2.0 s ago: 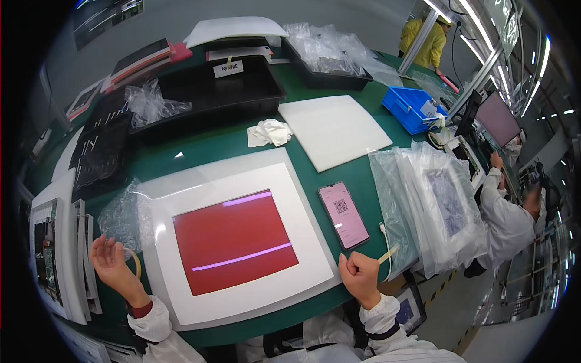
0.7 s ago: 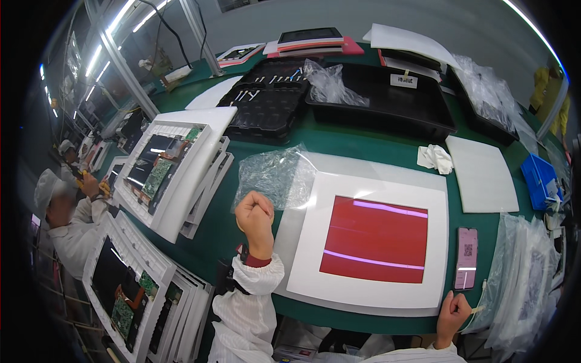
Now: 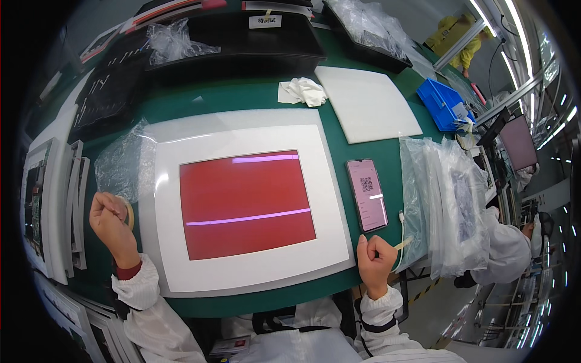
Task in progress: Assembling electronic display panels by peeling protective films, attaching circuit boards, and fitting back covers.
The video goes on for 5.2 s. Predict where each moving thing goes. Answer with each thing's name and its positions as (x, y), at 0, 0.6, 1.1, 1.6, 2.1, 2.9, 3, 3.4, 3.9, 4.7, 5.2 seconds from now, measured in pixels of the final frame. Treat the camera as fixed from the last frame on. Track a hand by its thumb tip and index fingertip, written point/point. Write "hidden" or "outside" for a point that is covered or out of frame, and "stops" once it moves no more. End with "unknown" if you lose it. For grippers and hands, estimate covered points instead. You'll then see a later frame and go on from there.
clear protective film: (134, 168) (134, 168) (134, 168) (134, 168) (134, 168) (142, 158) (145, 156) (134, 166) (142, 171) (132, 170) (144, 163)
left hand: (116, 204)/(111, 208) (116, 201)/(113, 208) (119, 198)/(118, 205) (125, 197)/(123, 202) (139, 193)/(137, 180) (154, 189)/(150, 175) (148, 187)/(146, 178) (139, 188)/(132, 179) (118, 187)/(112, 184) (95, 191)/(93, 187) (130, 186)/(100, 168)

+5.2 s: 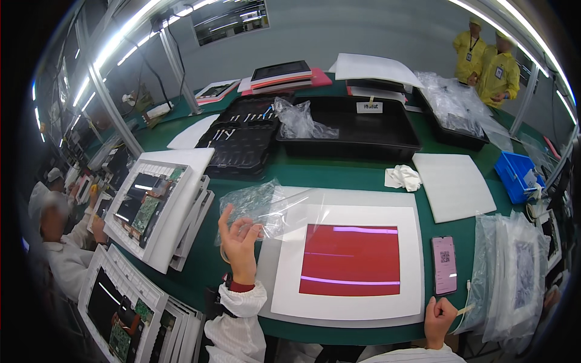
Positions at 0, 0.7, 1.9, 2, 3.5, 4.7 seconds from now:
clear protective film: (272, 214) (268, 220) (281, 223) (282, 223) (270, 228) (271, 219)
left hand: (259, 228)/(233, 206) (262, 230)/(254, 212) (259, 224)/(259, 215) (261, 224)/(259, 214) (240, 222)/(236, 212) (240, 225)/(240, 217)

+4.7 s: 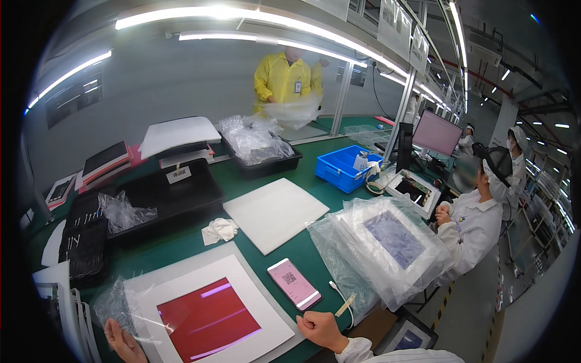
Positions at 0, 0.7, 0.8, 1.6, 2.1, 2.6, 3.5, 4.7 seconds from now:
clear protective film: (136, 313) (116, 304) (120, 309) (123, 320) (116, 322) (119, 327) (144, 362) outside
left hand: (118, 327)/(115, 320) (111, 323)/(113, 316) (111, 322)/(114, 315) (136, 325)/(132, 320) (114, 331)/(112, 327) (109, 338)/(105, 333) outside (138, 359)/(134, 350)
right hand: (299, 318)/(314, 325) (307, 315)/(322, 324) (308, 315)/(323, 324) (315, 306)/(328, 314) (311, 311)/(325, 320) unknown

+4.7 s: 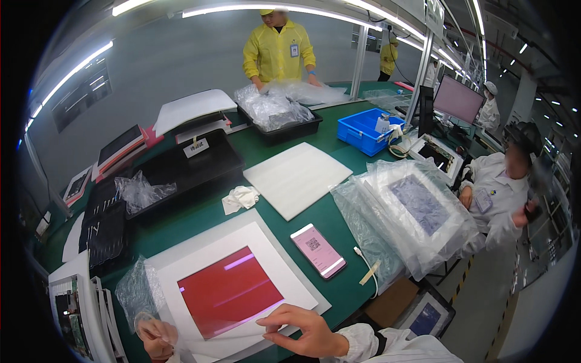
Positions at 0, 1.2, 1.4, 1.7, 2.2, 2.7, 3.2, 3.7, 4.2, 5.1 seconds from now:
clear protective film: (213, 339) (203, 344) (203, 343) (231, 333) (268, 193) (253, 201) (105, 260) (123, 290) (124, 272) (124, 276)
left hand: (159, 339)/(154, 330) (151, 331)/(160, 326) (164, 335)/(174, 328) (158, 333)/(169, 327) (151, 323)/(161, 321) (152, 324)/(162, 321) (155, 310)/(177, 295) (137, 307)/(126, 292) (147, 303)/(136, 300) (158, 306)/(131, 285)
right hand: (268, 338)/(259, 325) (275, 332)/(267, 324) (286, 317)/(280, 309) (297, 293)/(291, 291) (345, 223)/(341, 215) (298, 179)/(295, 174) (154, 232)/(143, 223) (188, 247)/(179, 251) (197, 250)/(190, 258) (200, 256)/(184, 249)

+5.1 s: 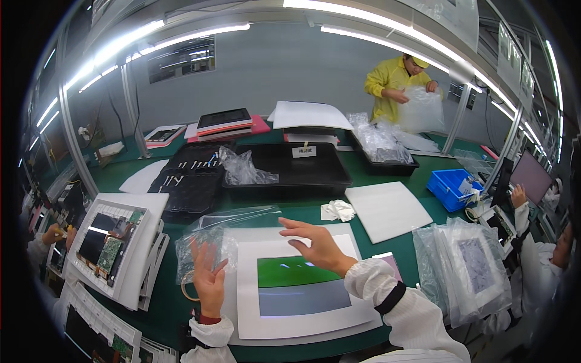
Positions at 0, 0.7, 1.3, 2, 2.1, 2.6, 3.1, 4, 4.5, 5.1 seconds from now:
clear protective film: (227, 234) (212, 247) (207, 252) (211, 255) stops
white-framed display with colored screen: (302, 285) (302, 285) (302, 285) (300, 284) (300, 284) (300, 281) (304, 276) (393, 200) (395, 201) (396, 209)
left hand: (222, 272)/(206, 243) (205, 269)/(184, 249) (205, 276)/(192, 260) (233, 288)/(235, 298) (235, 285)/(230, 303) (233, 289)/(239, 296) (239, 290)/(239, 285) (313, 292)/(303, 275) (289, 321)/(290, 317) (283, 318)/(286, 314)
right hand: (293, 244)/(281, 233) (312, 261)/(299, 246) (372, 291)/(368, 275) (364, 288)/(364, 275) (362, 289)/(362, 276) (361, 285)/(361, 272) (361, 281)/(362, 274) (418, 222)/(413, 215) (417, 216)/(413, 212) (413, 220)/(405, 219)

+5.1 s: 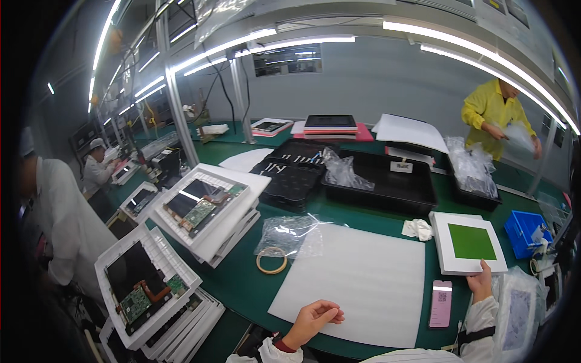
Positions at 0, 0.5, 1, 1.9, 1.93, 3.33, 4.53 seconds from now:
white display panel with exposed circuit board: (200, 204) (201, 201) (197, 201) (198, 192) (199, 190) (365, 283) (366, 289)
left hand: (335, 310)/(338, 307) (198, 226)/(192, 212) (181, 232)/(171, 230) (177, 215)/(178, 211) (178, 218)/(179, 213) (306, 283)/(313, 275) (276, 261)/(296, 263)
right hand: (482, 258)/(476, 255) (474, 268)/(476, 258) (408, 317)/(416, 290) (388, 325)/(391, 302) (388, 323)/(391, 302) (370, 329)/(375, 316) (418, 311)/(412, 301)

